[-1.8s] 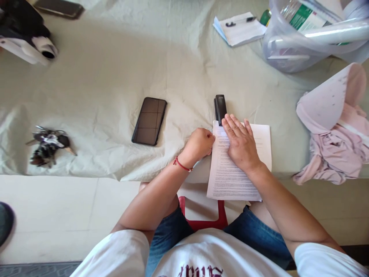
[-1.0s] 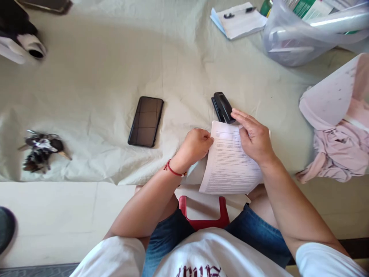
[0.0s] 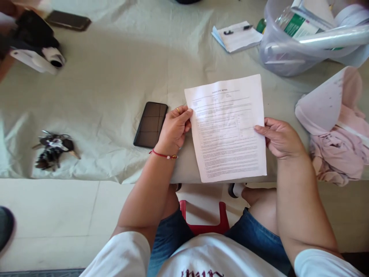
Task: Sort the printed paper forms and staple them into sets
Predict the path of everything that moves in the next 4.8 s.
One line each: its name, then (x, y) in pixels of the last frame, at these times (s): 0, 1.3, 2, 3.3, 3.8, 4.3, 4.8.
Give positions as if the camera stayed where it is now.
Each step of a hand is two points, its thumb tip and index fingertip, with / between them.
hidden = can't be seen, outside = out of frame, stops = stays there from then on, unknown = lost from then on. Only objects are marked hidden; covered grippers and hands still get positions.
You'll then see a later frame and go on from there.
stack of printed forms: (227, 131) (221, 124) (207, 124) (206, 122) (213, 140) stops
printed paper form: hidden (230, 121) (253, 111) (256, 110) (271, 94) (276, 91) (281, 86)
left hand: (196, 108)/(190, 114) (202, 111)/(203, 114) (202, 113)/(203, 114) (201, 110)/(198, 109) (206, 119)/(205, 122) stops
right hand: (253, 125)/(253, 124) (250, 114)/(253, 112) (280, 109)/(280, 107) (276, 112)/(283, 109) (288, 111)/(296, 104) (292, 112)/(300, 104) (295, 113)/(303, 106)

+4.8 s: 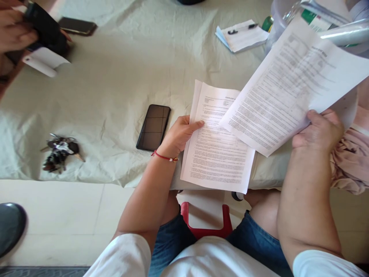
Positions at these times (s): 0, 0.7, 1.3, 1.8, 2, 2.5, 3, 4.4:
stack of printed forms: (217, 142) (214, 133) (209, 129) (203, 127) (203, 126) (198, 132) stops
printed paper form: (289, 86) (282, 91) (264, 122) (252, 126) (254, 124) (243, 132) (251, 132) (250, 131)
printed paper form: hidden hidden hidden hidden hidden (203, 141) (211, 131) (209, 129)
left hand: (209, 121)/(207, 124) (205, 116)/(203, 117) (203, 115)/(201, 115) (201, 114)/(200, 113) (200, 114)/(199, 113) (212, 116)/(209, 118) (202, 119)/(197, 112) (208, 111)/(206, 119)
right hand: (304, 115)/(314, 108) (300, 113)/(308, 110) (282, 115)/(292, 114) (273, 120)/(280, 117) (274, 118)/(281, 115) (256, 125)/(259, 117) (262, 124)/(265, 115) (261, 122)/(266, 114)

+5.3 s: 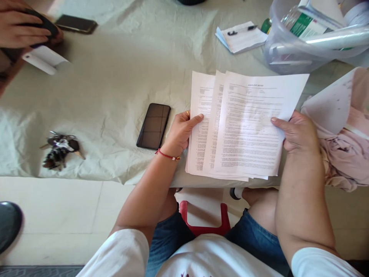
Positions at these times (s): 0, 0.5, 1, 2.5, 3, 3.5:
stack of printed forms: (201, 129) (210, 127) (210, 128) (199, 125) (215, 123) (218, 123)
printed paper form: (255, 125) (263, 123) (270, 117) (278, 79) (309, 80) (342, 127)
printed paper form: (215, 125) (235, 171) (237, 159) (223, 159) (248, 124) hidden
left hand: (208, 114)/(204, 117) (209, 115)/(204, 116) (202, 117)/(201, 116) (197, 116)/(195, 115) stops
right hand: (267, 120)/(273, 110) (278, 120)/(285, 109) (288, 115)/(295, 106) (290, 111)/(298, 94) (308, 111)/(321, 95) (323, 120)/(308, 99)

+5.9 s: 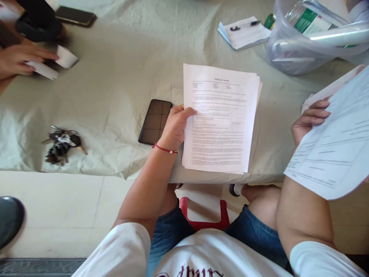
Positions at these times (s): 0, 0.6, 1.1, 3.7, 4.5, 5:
printed paper form: (337, 138) (334, 146) (335, 139) hidden (304, 86) (304, 86)
right hand: (329, 109)/(329, 103) (333, 106)/(342, 97) (331, 110)/(325, 106) unknown

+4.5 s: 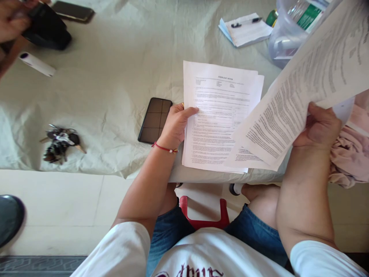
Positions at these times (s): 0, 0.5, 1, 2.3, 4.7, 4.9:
stack of printed forms: (217, 117) (217, 117) (202, 117) (196, 101) (220, 122) (220, 121)
printed paper form: (306, 85) (305, 85) (259, 112) (251, 122) (333, 71) (330, 74)
printed paper form: (242, 156) (243, 158) hidden (246, 179) (289, 154) (282, 153)
printed paper form: hidden hidden hidden (208, 121) (286, 82) (280, 81)
right hand: (306, 108)/(317, 98) (307, 107)/(318, 99) (273, 113)/(281, 102) (264, 117)/(269, 110) (303, 111)/(317, 98) (303, 111)/(315, 99)

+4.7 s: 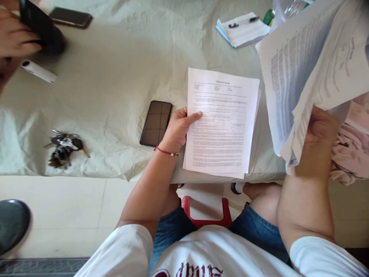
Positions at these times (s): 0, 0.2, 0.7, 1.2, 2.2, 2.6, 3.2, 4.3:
stack of printed forms: (221, 123) (221, 122) (220, 123) (219, 123) (213, 125) (201, 117) (201, 116) (196, 115)
printed paper form: (332, 69) (328, 73) (329, 74) (322, 78) (299, 85) (264, 109) (260, 120) (250, 124)
printed paper form: (289, 152) (282, 152) (283, 160) (279, 160) (272, 173) (247, 182) (245, 181) (243, 184)
printed paper form: (285, 81) (280, 81) (278, 89) (273, 85) (256, 101) (223, 125) (216, 129) (207, 129)
right hand: (303, 109)/(316, 97) (303, 110)/(315, 97) (303, 108)/(316, 97) (301, 107)/(315, 97) (292, 110)/(304, 95) (276, 118)/(283, 108) (273, 121)/(275, 108) (264, 120)/(265, 110)

